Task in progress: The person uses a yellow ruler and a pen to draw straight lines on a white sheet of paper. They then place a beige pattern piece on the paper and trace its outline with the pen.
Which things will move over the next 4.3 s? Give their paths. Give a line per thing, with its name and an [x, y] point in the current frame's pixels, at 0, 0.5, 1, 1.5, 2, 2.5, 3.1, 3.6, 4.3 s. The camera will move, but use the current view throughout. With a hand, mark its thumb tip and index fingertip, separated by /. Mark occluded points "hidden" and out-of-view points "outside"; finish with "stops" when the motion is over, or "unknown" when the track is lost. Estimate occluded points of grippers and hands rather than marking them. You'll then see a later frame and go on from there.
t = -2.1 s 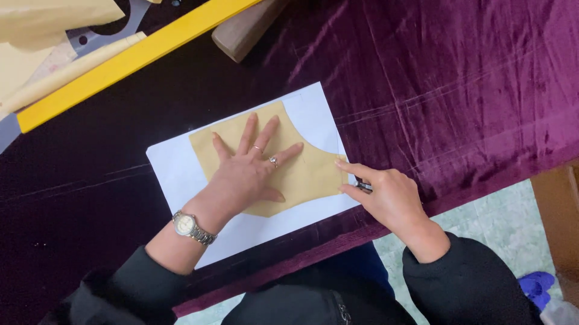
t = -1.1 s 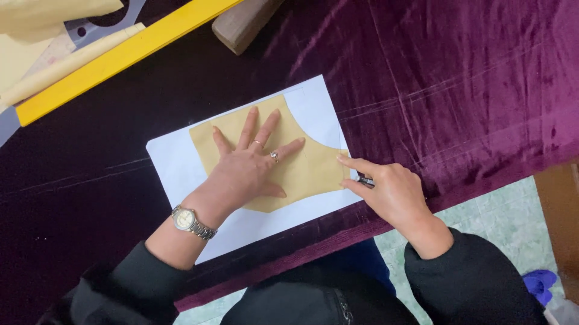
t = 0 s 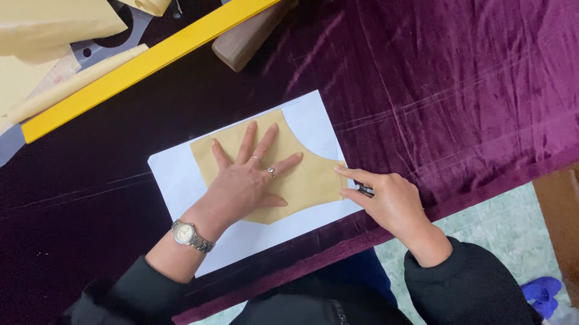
black pen: [365, 190] [365, 192] [363, 192] [363, 192] [363, 191] [365, 191] [352, 114] [314, 118] [308, 122]
left hand: [284, 204]/[300, 157] [285, 192]/[298, 157] [289, 187]/[294, 144] [286, 205]/[308, 156] [288, 208]/[317, 159] [287, 206]/[315, 159] [284, 207]/[303, 152] [281, 212]/[301, 151] [281, 213]/[302, 152]
right hand: [346, 195]/[342, 174] [347, 196]/[342, 174] [346, 193]/[338, 170] [345, 193]/[338, 170] [344, 191]/[337, 169] [345, 191]/[338, 169] [401, 85]/[329, 112] [303, 119]/[294, 110] [298, 118]/[287, 112]

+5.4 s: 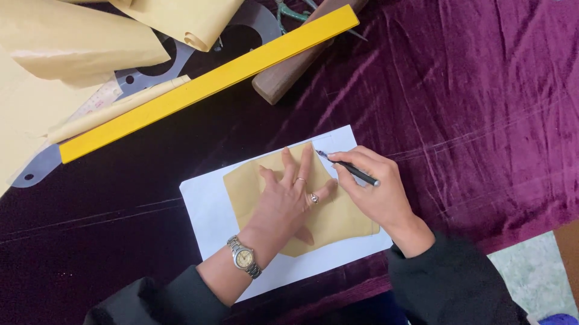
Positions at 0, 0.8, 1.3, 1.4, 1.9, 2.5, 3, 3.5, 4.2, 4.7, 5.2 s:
black pen: [349, 168] [354, 173] [359, 179] [362, 182] [362, 180] [364, 179] [365, 178] [395, 195] [373, 230] [374, 227] [376, 226]
left hand: [309, 247]/[334, 184] [309, 246]/[334, 185] [308, 247]/[335, 187] [309, 246]/[336, 188] [309, 245]/[339, 192] [308, 245]/[339, 193] [309, 246]/[339, 194] [310, 245]/[341, 194] [316, 244]/[344, 191] [311, 244]/[343, 192] [316, 217]/[357, 199]
right hand: [339, 164]/[328, 159] [343, 170]/[333, 164] [347, 175]/[338, 170] [350, 179]/[340, 174] [349, 177]/[339, 173] [349, 176]/[341, 171] [352, 177]/[342, 173] [381, 192]/[369, 189] [366, 236]/[358, 222] [371, 238]/[361, 222] [374, 240]/[361, 222]

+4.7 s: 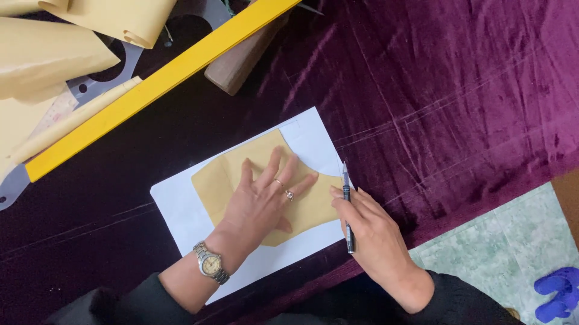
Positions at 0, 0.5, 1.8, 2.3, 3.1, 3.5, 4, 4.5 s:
black pen: [347, 207] [349, 206] [356, 173] [362, 174] [363, 172] [377, 175] [387, 177] [386, 197]
left hand: [292, 230]/[315, 175] [292, 203]/[332, 181] [287, 203]/[336, 181] [285, 212]/[332, 182] [288, 210]/[334, 182] [283, 213]/[334, 181] [284, 210]/[333, 181] [291, 204]/[337, 185]
right hand: [346, 218]/[334, 204] [349, 220]/[333, 204] [339, 173]/[331, 172] [345, 171]/[336, 175] [344, 169]/[339, 175] [361, 172]/[354, 178] [371, 171]/[364, 179] [368, 205]/[354, 185]

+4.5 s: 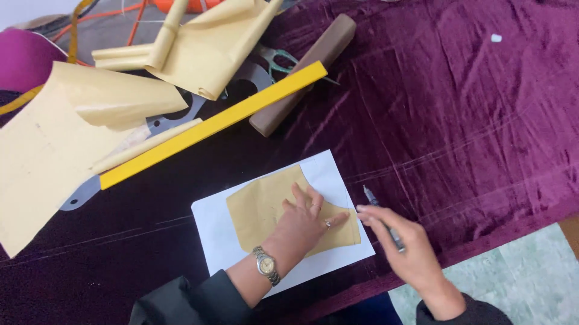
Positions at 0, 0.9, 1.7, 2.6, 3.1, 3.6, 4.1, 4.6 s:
black pen: [384, 218] [354, 235] stops
left hand: [306, 225]/[346, 214] [302, 253]/[303, 186] [302, 256]/[303, 184] [302, 258]/[304, 185] [302, 260]/[305, 185] stops
right hand: [370, 224]/[359, 208] [343, 250]/[336, 233] [341, 250]/[334, 233] stops

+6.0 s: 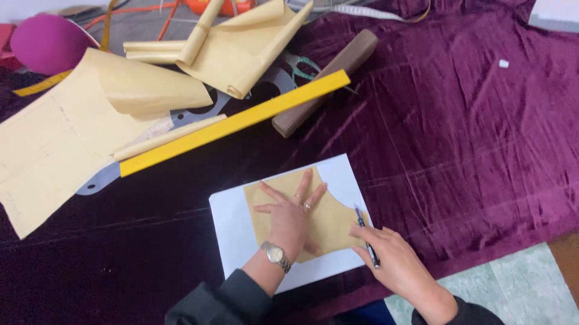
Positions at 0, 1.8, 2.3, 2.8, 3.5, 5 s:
black pen: [366, 236] hidden hidden outside [380, 200] [389, 207]

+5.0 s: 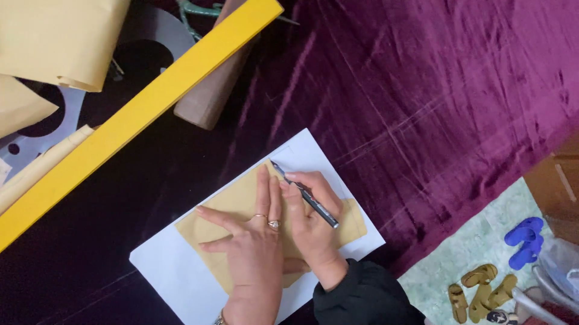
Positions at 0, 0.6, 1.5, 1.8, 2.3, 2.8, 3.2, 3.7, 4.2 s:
left hand: [260, 224]/[271, 177] [282, 238]/[275, 178] [312, 268]/[274, 179] [298, 253]/[272, 178] [310, 266]/[273, 178] [269, 232]/[271, 179] [263, 227]/[270, 177] [272, 233]/[271, 178] [280, 238]/[271, 178]

